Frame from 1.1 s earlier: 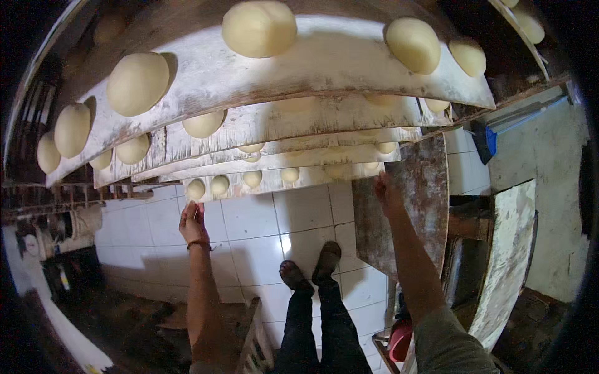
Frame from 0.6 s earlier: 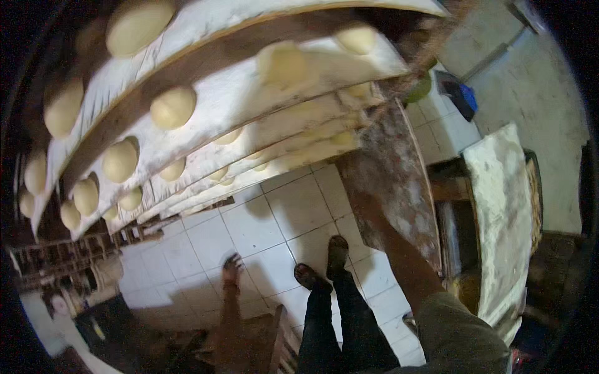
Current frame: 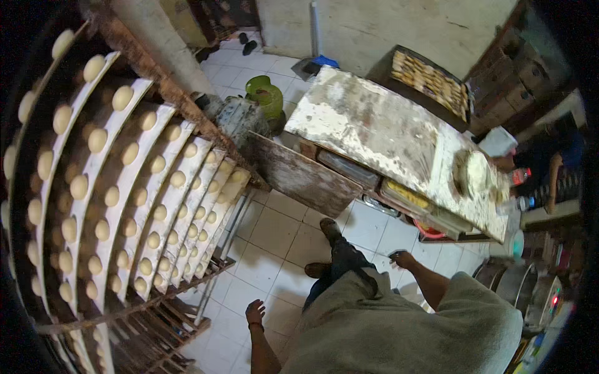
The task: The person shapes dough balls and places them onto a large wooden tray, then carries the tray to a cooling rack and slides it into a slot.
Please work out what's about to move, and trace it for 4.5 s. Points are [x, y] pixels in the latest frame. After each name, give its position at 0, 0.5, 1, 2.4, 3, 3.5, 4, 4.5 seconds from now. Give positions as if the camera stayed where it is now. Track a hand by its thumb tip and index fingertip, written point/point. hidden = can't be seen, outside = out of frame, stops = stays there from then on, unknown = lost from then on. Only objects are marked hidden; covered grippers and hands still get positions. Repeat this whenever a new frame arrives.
left hand: [252, 302]/[255, 300] [271, 287]/[272, 284] [262, 298]/[265, 296] [327, 300]/[327, 303] [292, 318]/[289, 313] [297, 306]/[299, 303] [265, 302]/[266, 297] [249, 336]/[252, 333]
right hand: [388, 257]/[386, 257] [376, 252]/[375, 252] [358, 205]/[358, 201] [378, 234]/[374, 232] [250, 192]/[240, 174] [49, 147]/[33, 132] [218, 281]/[205, 279] [155, 307]/[145, 306]

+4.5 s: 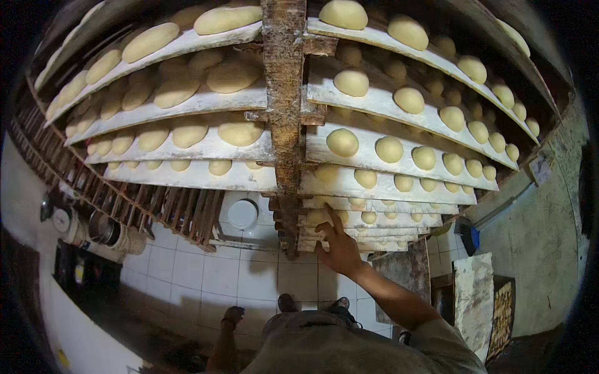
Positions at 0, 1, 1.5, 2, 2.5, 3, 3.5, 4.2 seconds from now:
wooden tray of dough balls: [393, 185] [393, 185] [393, 185] [393, 185] [393, 185] [393, 185] [392, 188] [396, 218]
left hand: [241, 308]/[245, 309] [264, 287]/[266, 285] [262, 289]/[266, 288] [262, 303]/[264, 300] [261, 296]/[264, 290] [308, 208]/[317, 198] [312, 204]/[313, 208] [293, 198]/[298, 193]
right hand: [317, 247]/[315, 236] [383, 173]/[382, 156] [409, 174]/[412, 151] [338, 246]/[338, 229] [372, 184]/[369, 164] [447, 225]/[449, 215] [467, 202]/[459, 200] [471, 213]/[461, 213]

